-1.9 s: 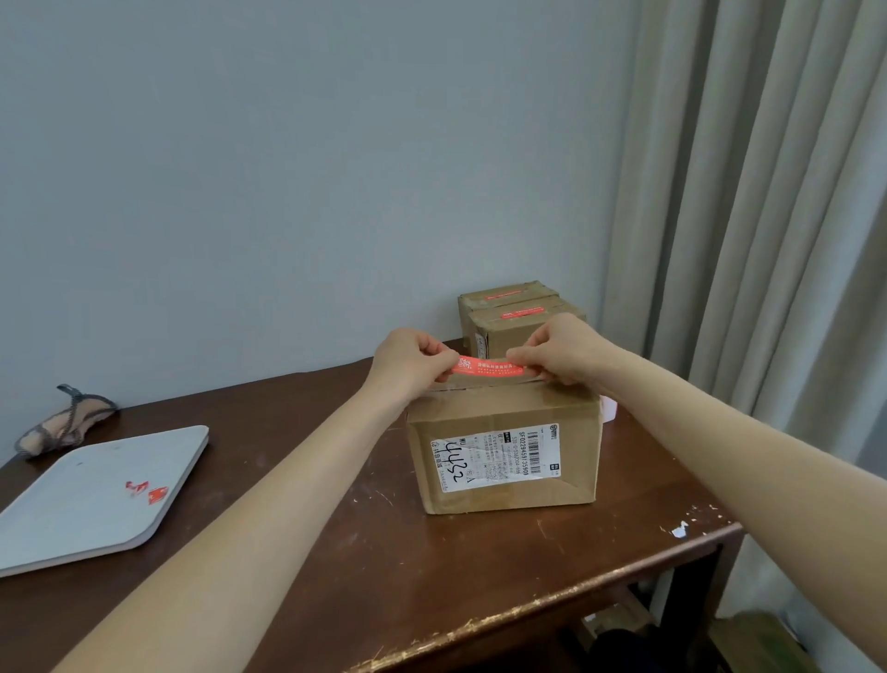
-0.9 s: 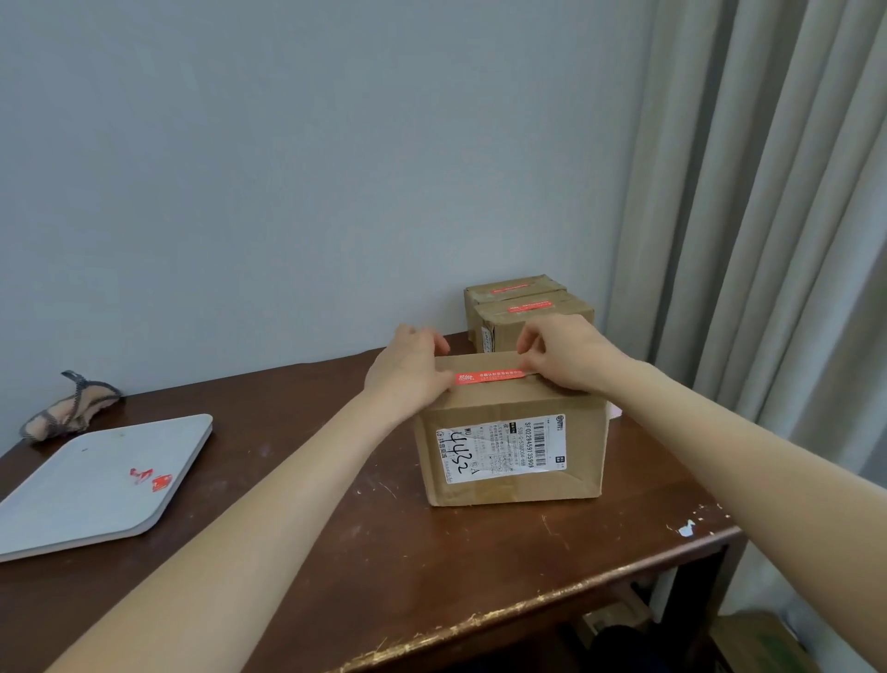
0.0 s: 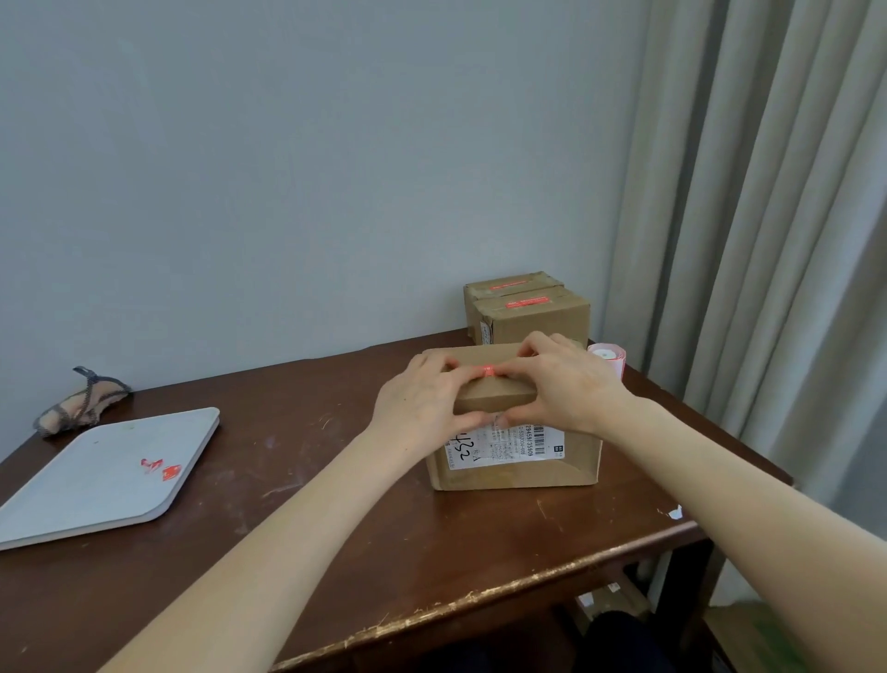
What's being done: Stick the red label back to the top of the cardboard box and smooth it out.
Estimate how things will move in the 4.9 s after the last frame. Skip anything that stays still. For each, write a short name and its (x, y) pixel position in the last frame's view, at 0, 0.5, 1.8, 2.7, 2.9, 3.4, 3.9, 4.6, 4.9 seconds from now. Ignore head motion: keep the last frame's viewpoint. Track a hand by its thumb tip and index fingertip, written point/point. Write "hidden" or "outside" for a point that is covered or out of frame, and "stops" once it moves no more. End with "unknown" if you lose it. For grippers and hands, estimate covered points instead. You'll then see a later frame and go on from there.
left hand: (495, 412)/(486, 360) (492, 413)/(491, 355) (488, 406)/(466, 351) (486, 410)/(466, 351) (479, 410)/(476, 358) (476, 409)/(458, 356) (479, 413)/(465, 355) (448, 417)/(409, 352) (454, 417)/(434, 394)
right hand: (490, 419)/(488, 363) (496, 419)/(488, 351) (504, 410)/(512, 352) (511, 412)/(523, 345) (511, 412)/(512, 357) (513, 413)/(521, 347) (511, 416)/(521, 356) (549, 421)/(601, 329) (560, 425)/(593, 387)

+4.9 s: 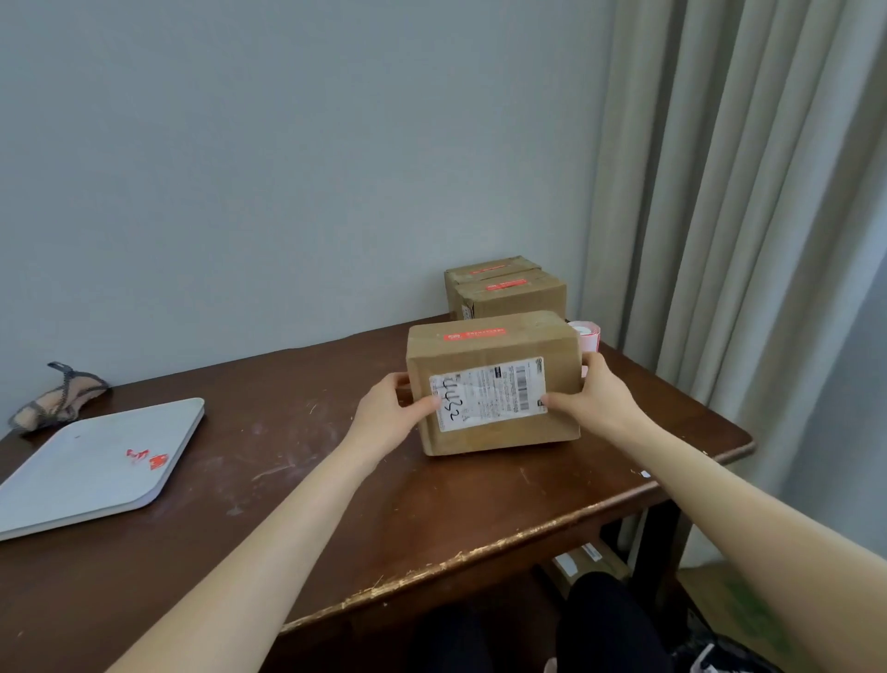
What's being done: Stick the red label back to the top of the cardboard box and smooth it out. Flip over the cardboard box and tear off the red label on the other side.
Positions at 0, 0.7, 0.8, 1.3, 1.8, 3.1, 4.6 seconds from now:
cardboard box with white shipping label: (493, 384) (503, 337) (504, 334) (506, 357) (491, 372) stops
red label sticker: hidden hidden hidden (529, 338) (529, 338) (522, 314) (526, 321)
left hand: (439, 393)/(419, 373) (428, 307)/(436, 312) (430, 310)/(433, 305) (456, 320)/(426, 283) (434, 309)/(430, 295) (493, 325)/(485, 324) (485, 323)/(479, 334)
right hand: (540, 397)/(570, 361) (555, 286)/(568, 296) (554, 287)/(565, 292) (570, 279)/(570, 314) (537, 318)/(557, 313) (539, 319)/(545, 327) (556, 315)/(545, 331)

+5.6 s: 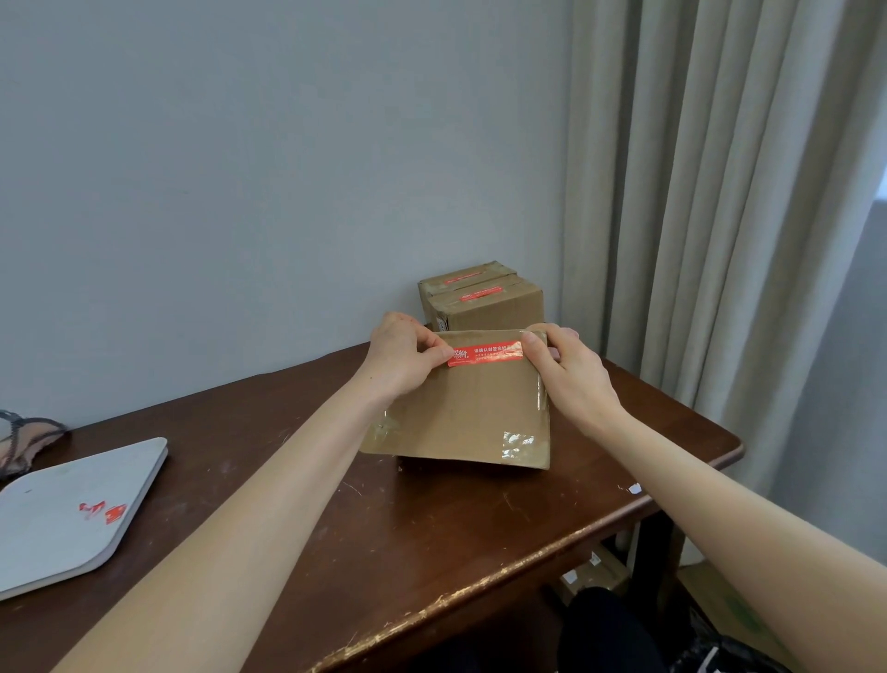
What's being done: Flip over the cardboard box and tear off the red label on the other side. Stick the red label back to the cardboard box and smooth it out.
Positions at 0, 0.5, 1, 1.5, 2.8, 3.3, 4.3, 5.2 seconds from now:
red label sticker: (486, 354) (486, 355) (486, 354) (485, 355) (410, 309) (444, 319) (478, 356) (491, 362)
left hand: (453, 343)/(448, 355) (452, 342)/(449, 357) (452, 343)/(447, 356) (451, 345)/(449, 359) (386, 330)/(399, 339) (409, 323)/(409, 328) (440, 352)/(437, 335) (477, 367)/(487, 353)
right hand: (527, 330)/(519, 344) (528, 331)/(520, 348) (526, 332)/(523, 352) (527, 330)/(522, 350) (539, 330)/(530, 349) (482, 309)/(496, 314) (503, 348)/(519, 361) (500, 355)/(543, 357)

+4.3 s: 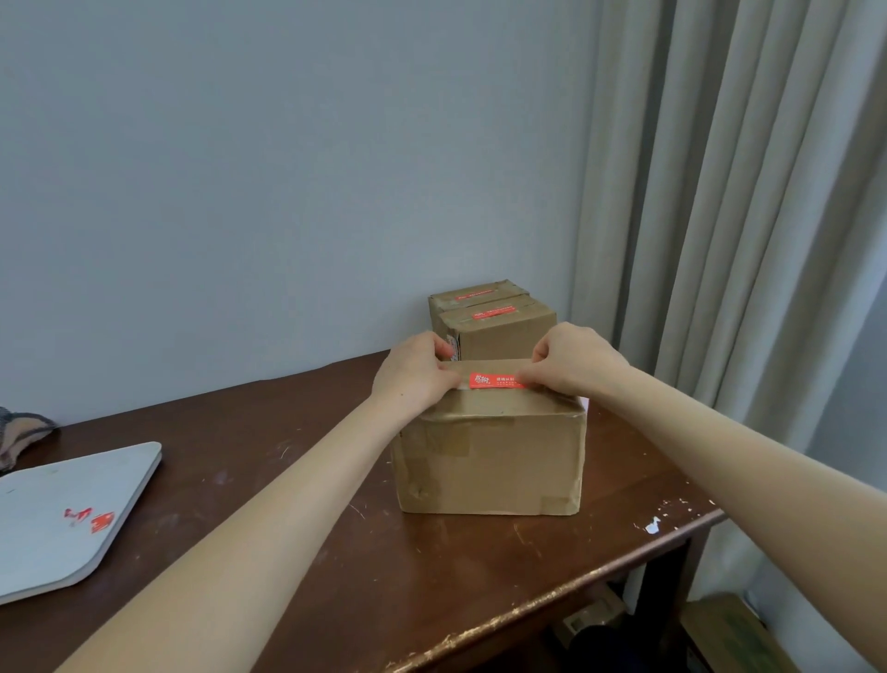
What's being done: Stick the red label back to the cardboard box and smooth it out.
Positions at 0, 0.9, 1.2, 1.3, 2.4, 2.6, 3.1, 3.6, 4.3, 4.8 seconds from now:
left hand: (456, 372)/(452, 354) (496, 392)/(505, 377) (491, 391)/(489, 386) (490, 389)/(483, 384) (509, 432)/(504, 373) (507, 434)/(503, 377) (507, 432)/(484, 363) (510, 432)/(480, 365) (506, 431)/(475, 365) (499, 430)/(476, 375)
right hand: (522, 373)/(538, 387) (518, 380)/(563, 384) (538, 378)/(567, 382) (548, 376)/(563, 385) (497, 449)/(496, 374) (495, 447)/(498, 380) (511, 443)/(533, 363) (508, 442)/(538, 370) (514, 435)/(533, 357) (517, 433)/(534, 373)

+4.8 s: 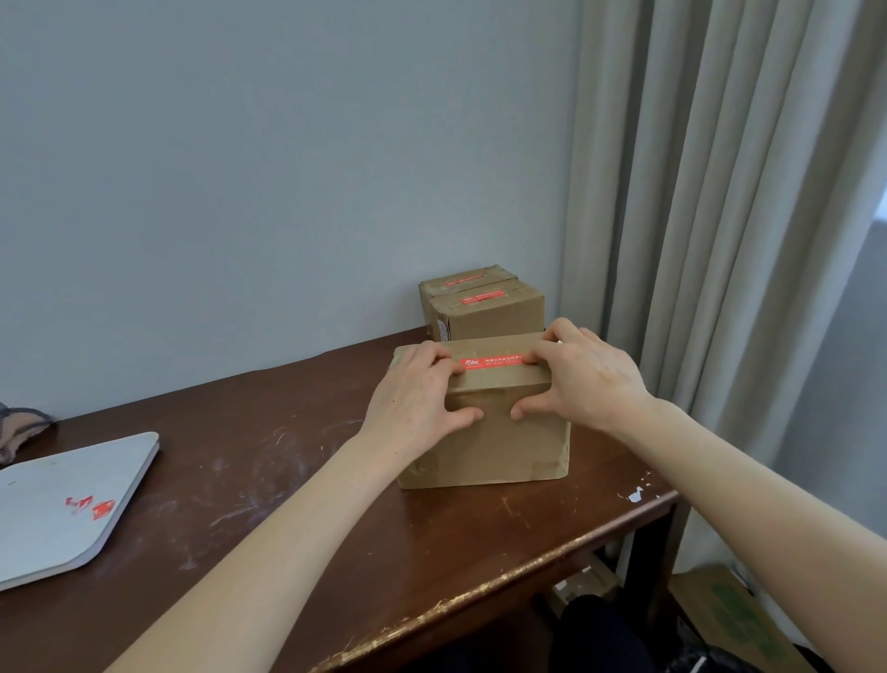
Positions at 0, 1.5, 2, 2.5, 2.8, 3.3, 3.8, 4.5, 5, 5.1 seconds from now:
left hand: (486, 408)/(463, 356) (481, 406)/(468, 348) (478, 406)/(460, 353) (494, 409)/(480, 342) (483, 407)/(469, 341) (472, 405)/(460, 350) (470, 405)/(461, 354) (482, 404)/(458, 352) (485, 408)/(458, 343) (487, 405)/(462, 341)
right hand: (502, 410)/(519, 353) (501, 408)/(507, 350) (505, 410)/(517, 354) (488, 416)/(492, 348) (496, 407)/(501, 344) (506, 411)/(519, 356) (507, 410)/(519, 353) stops

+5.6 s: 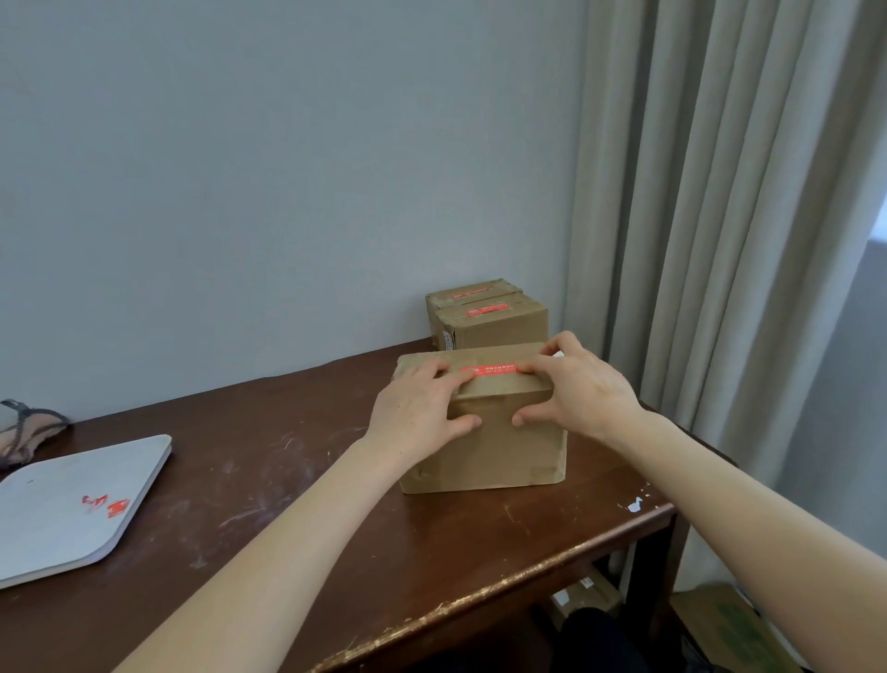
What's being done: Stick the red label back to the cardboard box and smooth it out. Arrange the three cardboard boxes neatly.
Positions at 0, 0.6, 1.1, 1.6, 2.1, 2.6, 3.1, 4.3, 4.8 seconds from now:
cardboard box with white shipping label: (484, 419) (418, 386) (366, 344) (370, 328) (370, 327) (384, 349) (379, 343) stops
left hand: (483, 410)/(472, 356) (339, 321)/(344, 339) (310, 316)/(307, 323) (310, 285)/(316, 295) (302, 282)/(312, 295) (336, 325)/(337, 331) (468, 323)/(467, 294) (470, 327)/(476, 306) (474, 333)/(465, 310)
right hand: (505, 418)/(514, 360) (448, 344)/(475, 312) (406, 319)/(411, 299) (410, 269)/(424, 281) (409, 288)/(422, 278) (423, 326)/(432, 308) (505, 301)/(510, 295) (516, 310)/(494, 303) (518, 308)/(497, 303)

